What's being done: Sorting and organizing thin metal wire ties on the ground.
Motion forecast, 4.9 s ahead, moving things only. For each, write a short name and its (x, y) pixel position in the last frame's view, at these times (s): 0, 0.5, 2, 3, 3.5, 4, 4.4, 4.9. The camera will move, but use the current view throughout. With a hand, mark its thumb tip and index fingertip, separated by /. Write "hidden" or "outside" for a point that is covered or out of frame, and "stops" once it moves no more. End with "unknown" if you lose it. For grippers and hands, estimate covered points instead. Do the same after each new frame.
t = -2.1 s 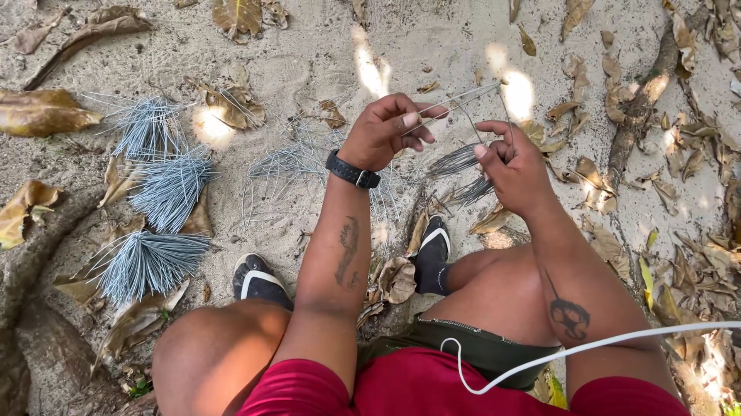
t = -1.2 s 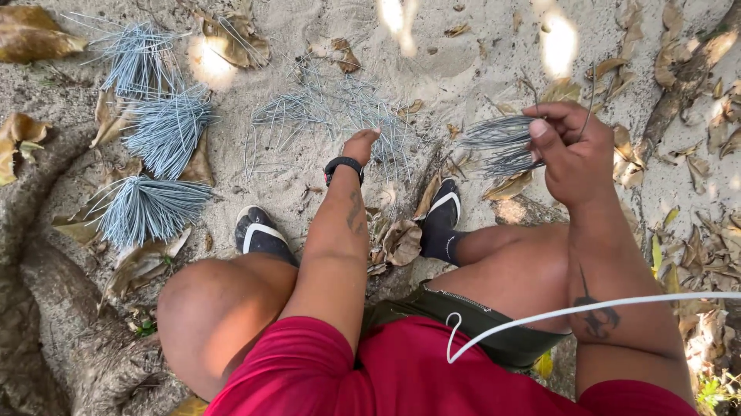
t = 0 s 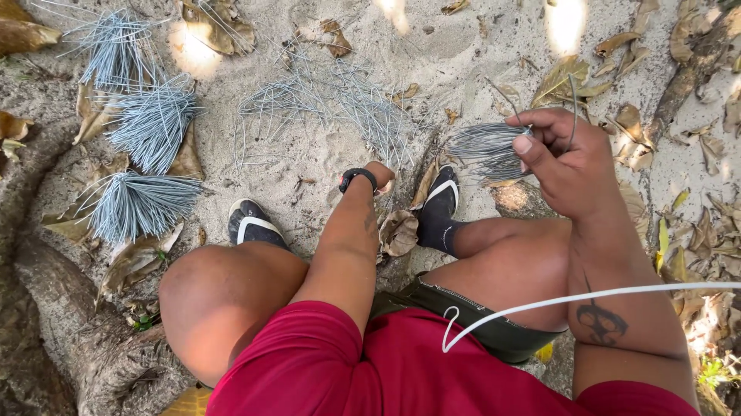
bundle of grey wire ties on a wire loop: (489, 149) (493, 143) (553, 171) (457, 134) (488, 113) (529, 153) (515, 185) (528, 157)
left hand: (392, 177)/(388, 182) (388, 152)/(395, 152) (386, 183)/(381, 187) (332, 49)/(333, 47) (346, 104)/(347, 112) (363, 120)/(366, 116) (404, 125)/(403, 128) (332, 118)/(329, 83)
right hand: (517, 145)/(514, 123) (525, 143)/(519, 121) (638, 165)/(624, 154) (527, 109)/(524, 96) (535, 85)/(522, 88) (611, 64)/(576, 85) (510, 106)/(481, 94) (584, 63)/(520, 97)

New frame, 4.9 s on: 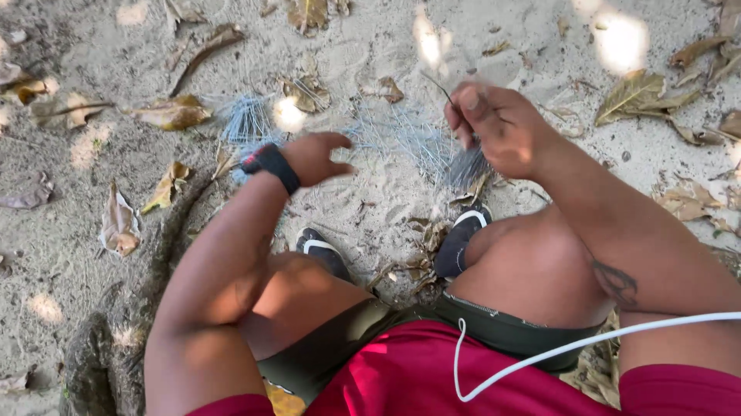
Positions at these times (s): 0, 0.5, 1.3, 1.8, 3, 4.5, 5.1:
bundle of grey wire ties on a wire loop: (468, 166) (481, 138) (513, 136) (477, 144) (479, 174) (471, 174) (470, 162)
thin bent wire tie: hidden hidden hidden (409, 107) (445, 110) hidden hidden
left hand: (350, 170)/(349, 147) (321, 144)/(312, 140) (337, 167)/(331, 166) (392, 116)/(395, 103) (416, 122)/(429, 119) (364, 209)/(348, 194) (364, 196)/(361, 201)
right hand: (471, 91)/(456, 124) (566, 55)/(539, 80) (535, 75)/(523, 101) (478, 75)/(483, 108) (476, 111)/(458, 128) (464, 124)/(469, 152) (505, 101)/(502, 111)

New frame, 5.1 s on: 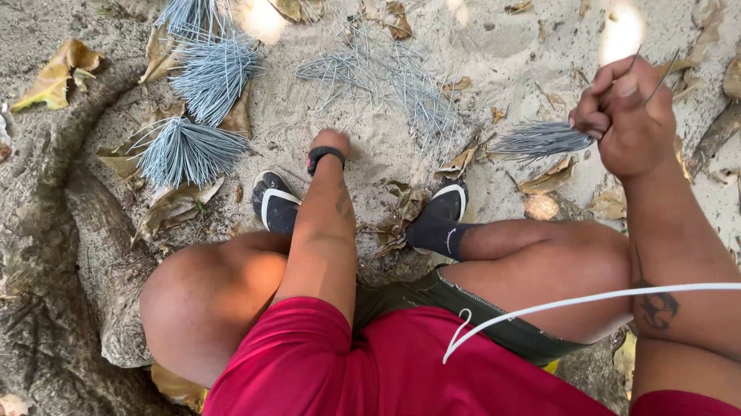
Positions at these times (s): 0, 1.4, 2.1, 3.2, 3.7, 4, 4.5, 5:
bundle of grey wire ties on a wire loop: (542, 140) (543, 106) (530, 122) (550, 146) (543, 149) (553, 146) (552, 146) (547, 152)
thin bent wire tie: hidden hidden hidden hidden (641, 307) (663, 309) (567, 133) (512, 33)
left hand: (346, 136)/(339, 140) (554, 121)/(530, 108) (538, 73)/(524, 91) (504, 49)/(493, 75) outside/(603, 308) outside/(612, 296) (538, 81)/(559, 67) (487, 31)/(499, 13)
right hand: (633, 85)/(597, 91) (573, 90)/(553, 80) (545, 107)/(531, 107) (664, 72)/(640, 131) (654, 83)/(629, 134) (669, 85)/(641, 134) (597, 113)/(582, 112) (569, 112)/(552, 119)

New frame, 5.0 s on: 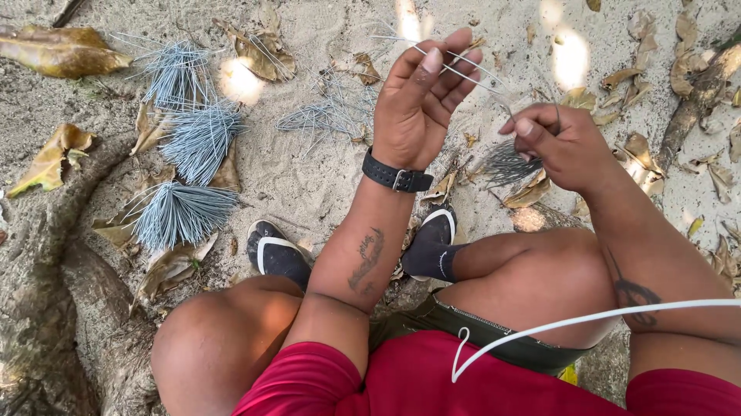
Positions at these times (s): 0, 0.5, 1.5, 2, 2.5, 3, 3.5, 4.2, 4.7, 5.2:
bundle of grey wire ties on a wire loop: (507, 163) (533, 160) (535, 154) (523, 159) (515, 165) (526, 195) (505, 192) (501, 199) (498, 191) (525, 187)
thin bent wire tie: hidden hidden hidden hidden hidden (407, 97) (430, 100) (476, 107) hidden hidden
left hand: (429, 65)/(437, 49) (397, 103)/(396, 103) (331, 160)/(314, 149) (334, 156)/(318, 148) (353, 120)/(350, 111) (403, 82)/(407, 78) (438, 95)/(441, 97) (463, 135)/(477, 103) (448, 157)/(461, 108) (394, 207)/(386, 195)
right hand: (520, 126)/(507, 133) (652, 127)/(618, 122) (608, 107)/(589, 122) (586, 109)/(569, 125) (580, 114)/(564, 127) (576, 200)/(585, 179) (543, 165)/(534, 172) (512, 174)/(497, 147) (528, 162)/(513, 126) (546, 170)/(530, 168)

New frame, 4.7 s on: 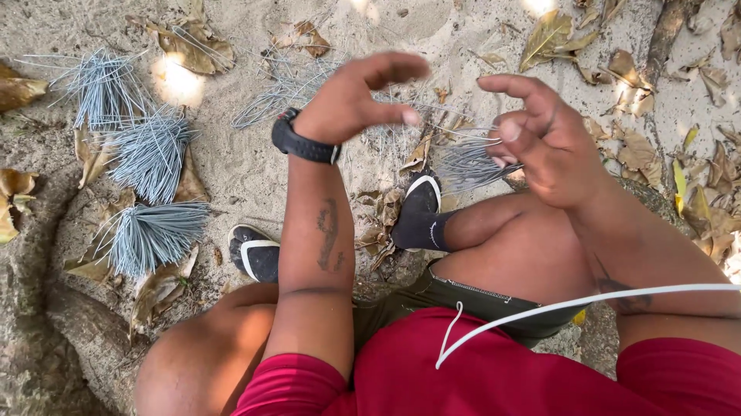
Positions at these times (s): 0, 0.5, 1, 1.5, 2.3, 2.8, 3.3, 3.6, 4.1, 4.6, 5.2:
bundle of grey wire ties on a wire loop: (475, 162) (504, 155) hidden hidden (491, 149) hidden hidden hidden hidden hidden (513, 130)
thin bent wire tie: hidden hidden hidden (405, 29) (429, 64) hidden hidden hidden hidden hidden hidden
left hand: (416, 128)/(426, 67) (378, 174)/(369, 162) (380, 112)/(381, 106) (391, 39)/outside (391, 56)/(406, 9) (407, 124)/(403, 123) (404, 153)/(379, 134) (387, 159)/(371, 143) (364, 130)/(361, 119) (361, 125)/(356, 132) (365, 29)/(367, 13)
right hand: (504, 127)/(486, 83) (526, 134)/(508, 132) (544, 120)/(520, 123) (511, 133)/(496, 124) (500, 115)/(485, 71) (544, 108)/(522, 96) (567, 99)/(542, 91) (575, 95)/(551, 91) (580, 90)/(562, 81) (572, 91)/(554, 91) (555, 91)/(523, 94)

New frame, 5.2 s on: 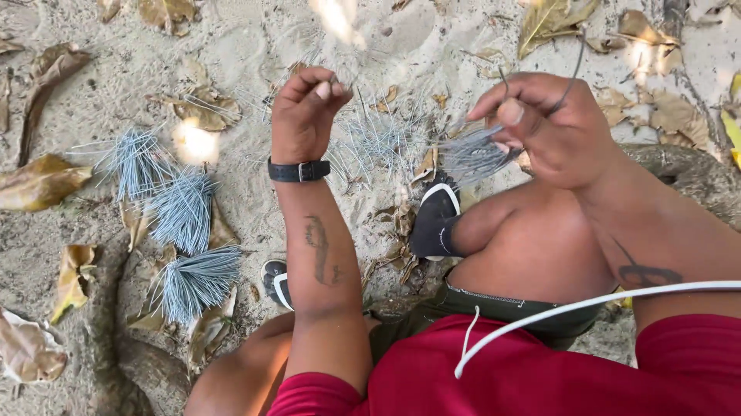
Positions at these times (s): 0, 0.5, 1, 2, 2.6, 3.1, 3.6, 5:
bundle of grey wire ties on a wire loop: (475, 155) (487, 158) (486, 162) hidden (548, 139) (539, 126) (472, 160) hidden
thin bent wire tie: (359, 102) (418, 78) hidden hidden hidden hidden hidden hidden
thin bent wire tie: hidden hidden hidden hidden (375, 35) (374, 44) (372, 56) hidden
left hand: (327, 85)/(324, 72) (370, 106)/(363, 93) (390, 111)/(398, 72) (369, 157)/(361, 145) (385, 58)/(387, 41) (383, 59)/(387, 30) (344, 66)/(359, 15) (354, 99)/(348, 83)
right hand: (504, 113)/(480, 117) (499, 113)/(480, 86) (517, 103)/(493, 61) (513, 106)/(491, 109) (581, 85)/(569, 86) (556, 69)/(568, 84) (471, 115)/(457, 112) (470, 123)/(465, 120)

